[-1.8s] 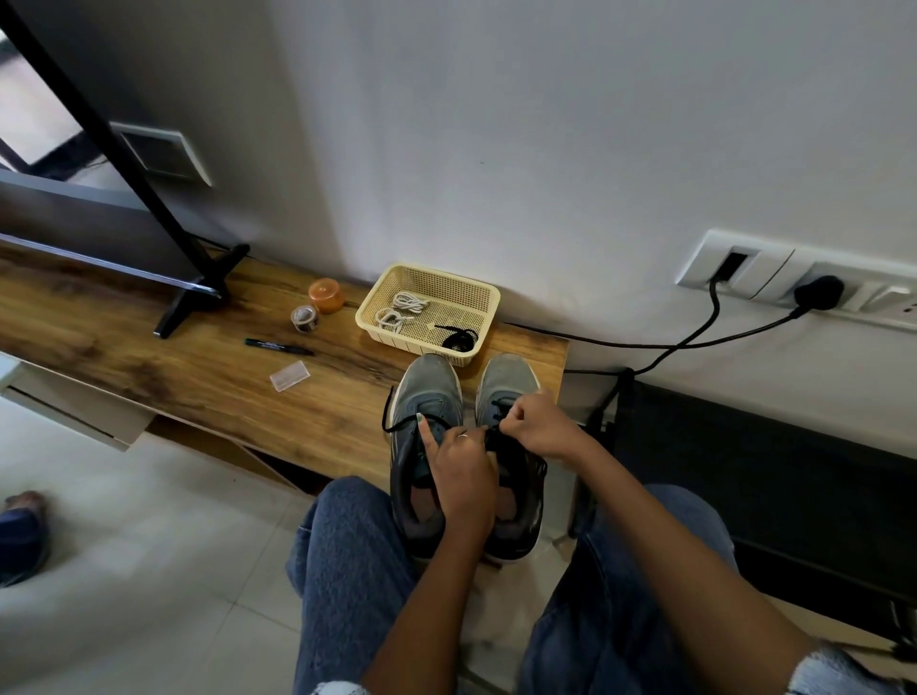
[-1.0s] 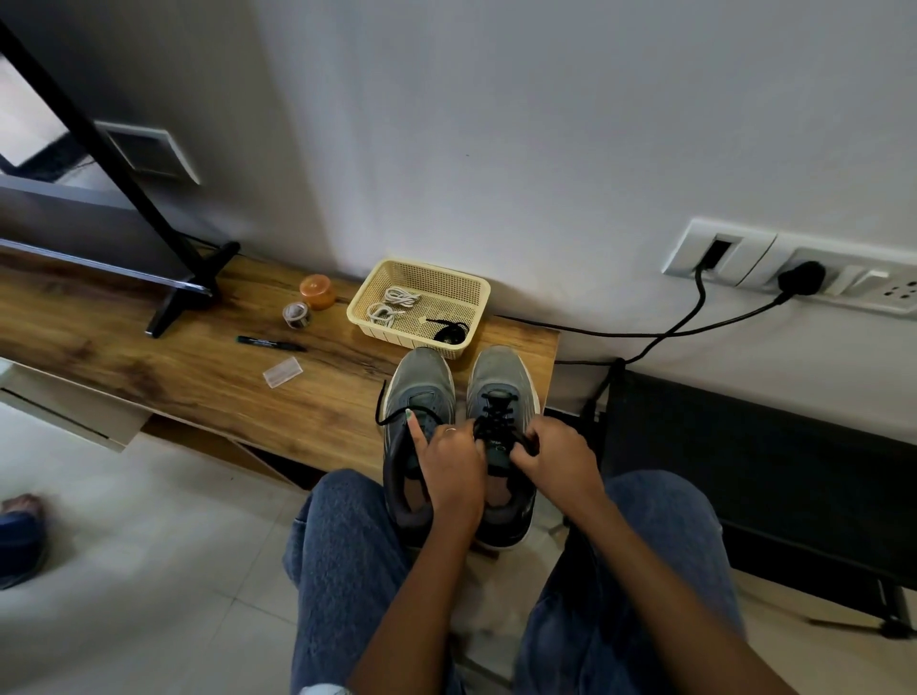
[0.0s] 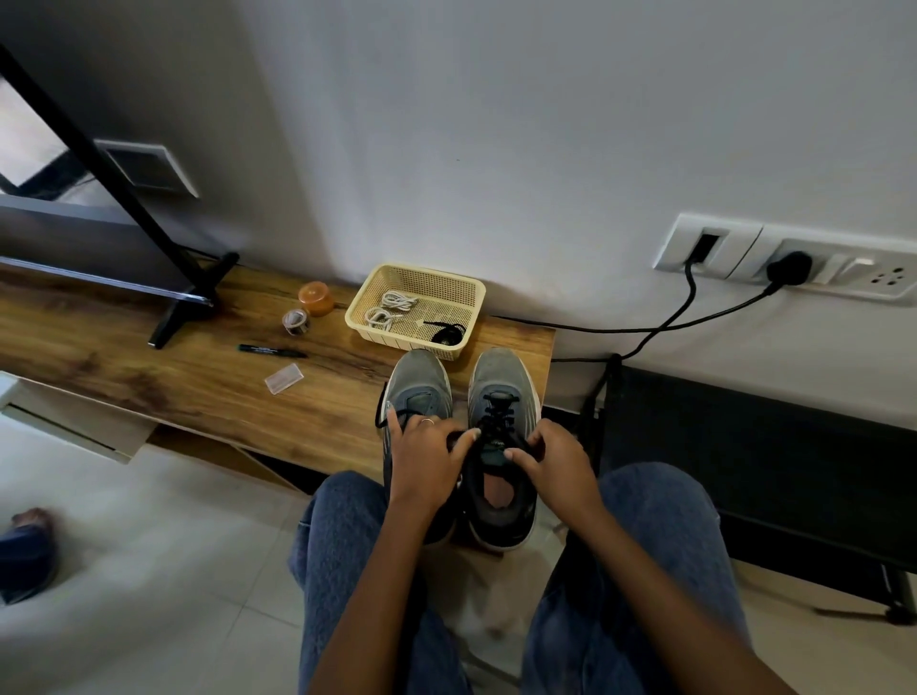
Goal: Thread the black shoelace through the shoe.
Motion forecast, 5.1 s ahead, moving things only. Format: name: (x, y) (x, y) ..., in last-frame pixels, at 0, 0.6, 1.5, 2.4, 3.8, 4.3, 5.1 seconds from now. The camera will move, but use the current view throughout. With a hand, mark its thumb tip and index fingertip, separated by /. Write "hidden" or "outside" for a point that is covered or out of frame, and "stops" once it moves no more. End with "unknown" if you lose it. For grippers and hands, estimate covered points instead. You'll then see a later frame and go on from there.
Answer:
black shoelace: (497, 423) (497, 421) (500, 418) (499, 419) (515, 418) (524, 386) (528, 403)
left hand: (472, 422)/(462, 424) (453, 416)/(450, 428) (463, 418)/(463, 426) (496, 438)/(469, 418) (489, 373)/(487, 391) (495, 301)/(522, 301) (510, 405)/(523, 406)
right hand: (507, 449)/(535, 452) (523, 445)/(546, 456) (543, 407)/(540, 420) (500, 441)/(520, 423) (551, 386)/(541, 379) (538, 343)/(531, 338) (552, 411)/(547, 404)

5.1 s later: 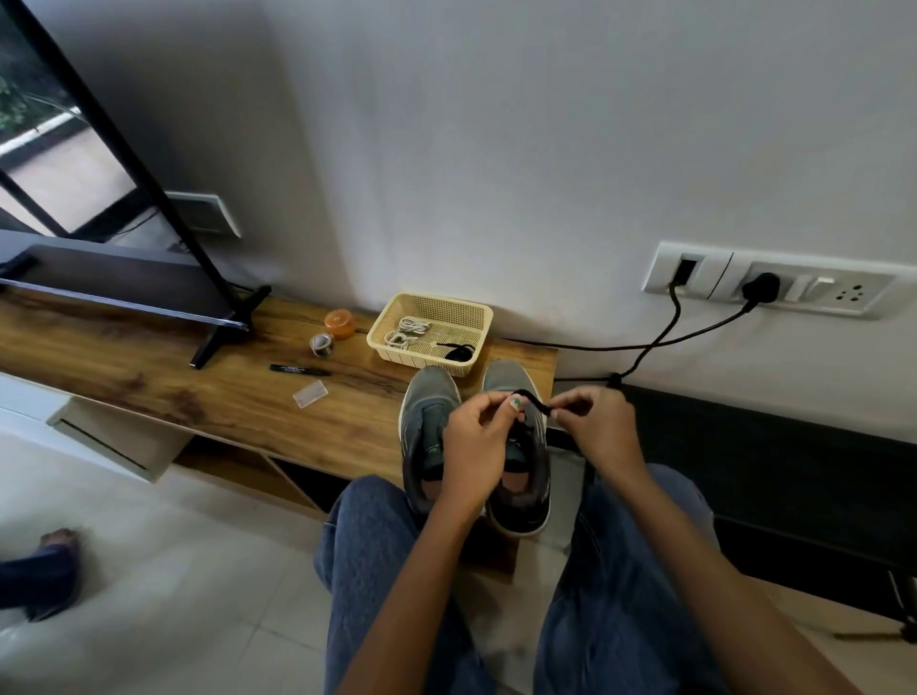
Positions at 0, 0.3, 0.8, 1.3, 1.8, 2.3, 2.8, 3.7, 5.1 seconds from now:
grey sneaker with black laces: (517, 449) (517, 449) (517, 449) (517, 449) (517, 449) (517, 449) (517, 449) (514, 447) (425, 455)
grey sneaker with teal tongue: (427, 449) (427, 449) (427, 449) (427, 449) (427, 449) (427, 449) (427, 449) (433, 441) (495, 418)
black shoelace: (532, 401) (530, 417) (521, 438) (512, 442) (511, 446) (511, 433) (511, 433) (513, 439) (420, 447)
left hand: (515, 397)/(526, 397) (534, 422)/(540, 412) (516, 430)/(513, 421) (513, 466)/(504, 461) (498, 475)/(489, 457) (523, 493)/(522, 491) (518, 478)/(517, 477) (453, 500)/(458, 485) (513, 487)/(521, 466)
right hand: (553, 409)/(548, 403) (530, 440)/(514, 448) (523, 458)/(524, 468) (524, 463)/(515, 458) (539, 457)/(525, 453) (521, 480)/(521, 440) (521, 474)/(515, 451) (516, 478)/(527, 445) (526, 390)/(512, 403)

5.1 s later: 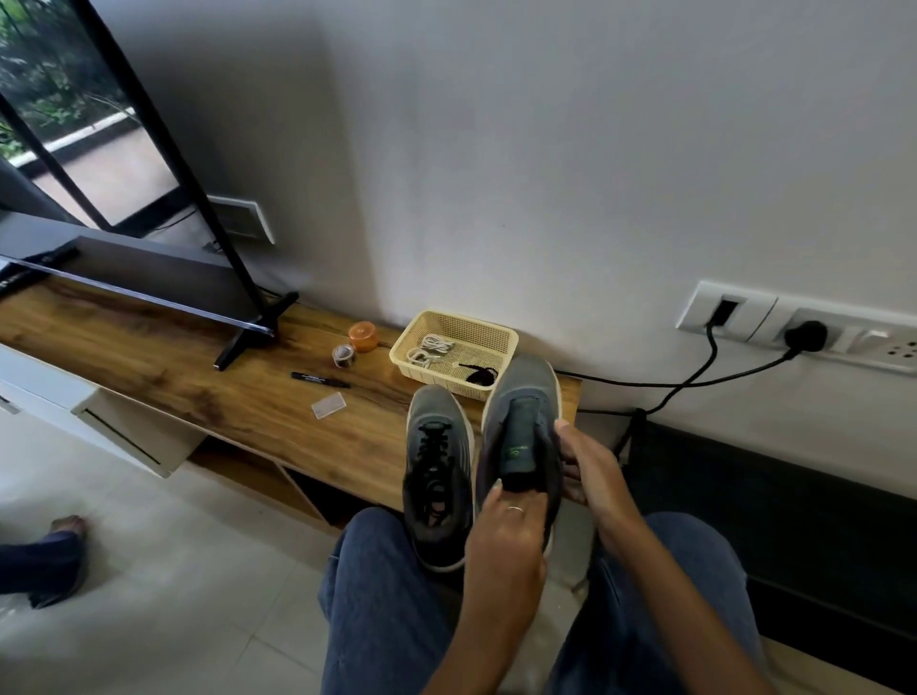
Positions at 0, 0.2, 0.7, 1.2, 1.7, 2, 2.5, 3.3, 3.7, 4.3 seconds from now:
grey sneaker with teal tongue: (519, 451) (536, 468) (508, 469) stops
black shoelace: (481, 375) (481, 375) (481, 375) (481, 375) (477, 377) (471, 374) (510, 357) (522, 413) (572, 475) (540, 431)
left hand: (534, 527)/(544, 507) (555, 560)/(565, 537) (534, 591)/(539, 551) (539, 521)/(519, 507) (543, 527)/(531, 514) (543, 527)/(531, 514) (521, 466)/(509, 447) (453, 391)/(466, 398) (448, 394)/(459, 388) (477, 407)/(491, 430)
right hand: (555, 426)/(539, 437) (559, 464)/(562, 449) (539, 498)/(537, 462) (520, 416)/(513, 406) (473, 367)/(490, 367) (479, 367)/(486, 362) (515, 352)/(522, 355) (617, 409)/(607, 418) (625, 405)/(614, 409) (581, 447)/(572, 455)

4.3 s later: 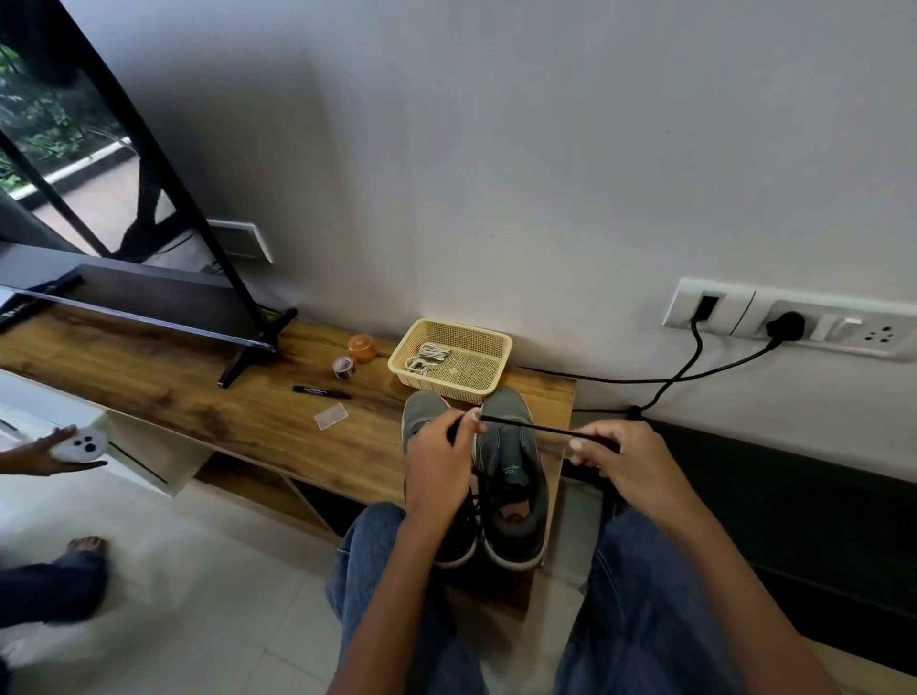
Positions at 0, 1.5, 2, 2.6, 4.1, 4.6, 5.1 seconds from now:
black shoelace: (530, 427) (509, 436) (510, 446) (523, 436) stops
left hand: (470, 408)/(485, 429) (508, 437)/(515, 435) (510, 432)/(514, 432) (521, 423)/(518, 424) (521, 432)/(524, 432) stops
right hand: (571, 441)/(563, 449) (504, 423)/(511, 430) (509, 435)/(530, 427) (534, 432)/(527, 427) stops

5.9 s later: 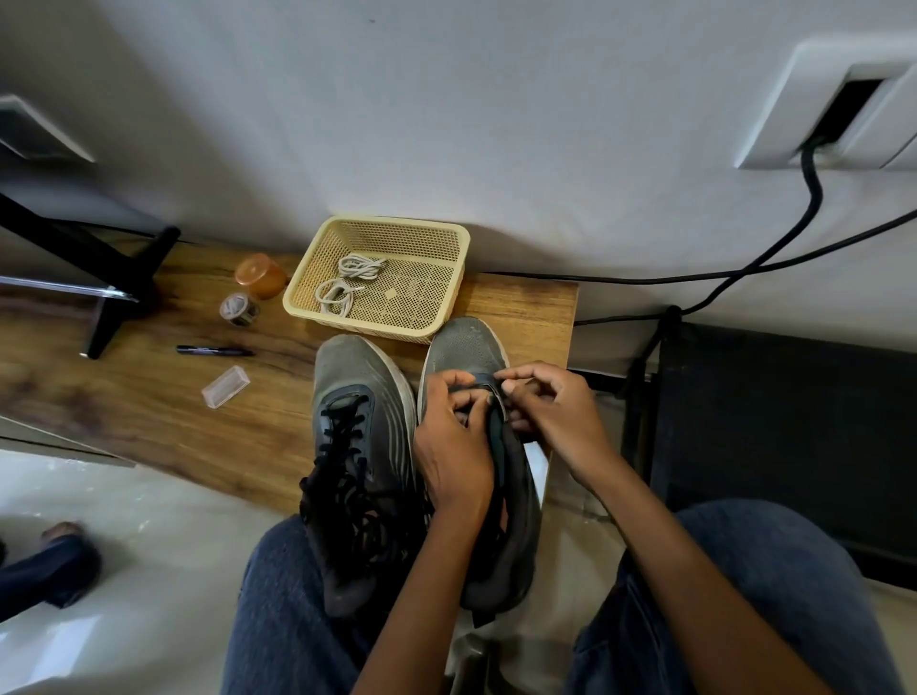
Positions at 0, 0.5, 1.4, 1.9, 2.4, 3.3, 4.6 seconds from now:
grey sneaker with teal tongue: (494, 470) (492, 471) (497, 470) (500, 470) (494, 473) (493, 472) (474, 499)
black shoelace: (496, 390) (512, 377) (543, 367) (526, 373) (548, 358) (576, 352) (348, 341)
left hand: (481, 396)/(471, 381) (479, 391)/(481, 387) (487, 399)/(489, 384) (508, 388)/(496, 403) (491, 391)/(487, 407) (487, 393)/(481, 405) (322, 239)/(364, 212)
right hand: (506, 383)/(496, 378) (539, 359)/(532, 367) (581, 332)/(577, 335) (523, 380)/(519, 388) (598, 330)/(589, 317) (648, 328)/(644, 324) (337, 305)/(339, 304)

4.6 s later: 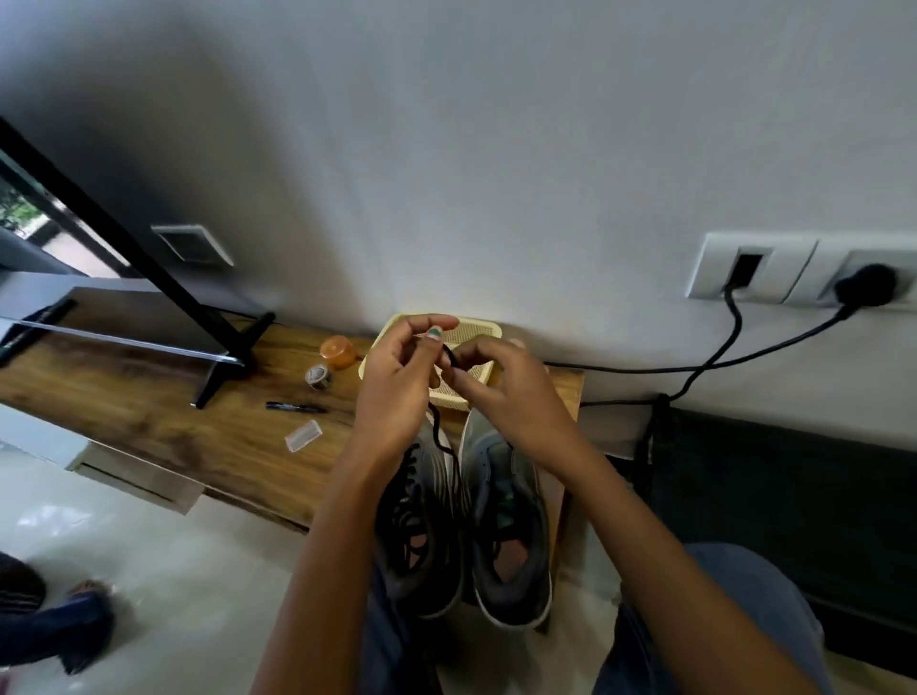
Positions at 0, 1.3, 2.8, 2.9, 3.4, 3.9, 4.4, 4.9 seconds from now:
black shoelace: (440, 387) (502, 433) (500, 568) (506, 558) (523, 471) (513, 457) (487, 453) (483, 455)
left hand: (432, 332)/(454, 319) (484, 477)/(548, 504) (500, 586)/(546, 617) (513, 591)/(554, 619) (480, 496)/(483, 471) (490, 469)/(484, 451) (467, 463)/(478, 455) (466, 465)/(471, 448)
right hand: (437, 366)/(439, 366) (496, 425)/(490, 429) (497, 546)/(486, 558) (511, 549)/(501, 533) (516, 425)/(512, 429) (505, 440)/(504, 444) (498, 445)/(494, 453) (490, 446)/(490, 454)

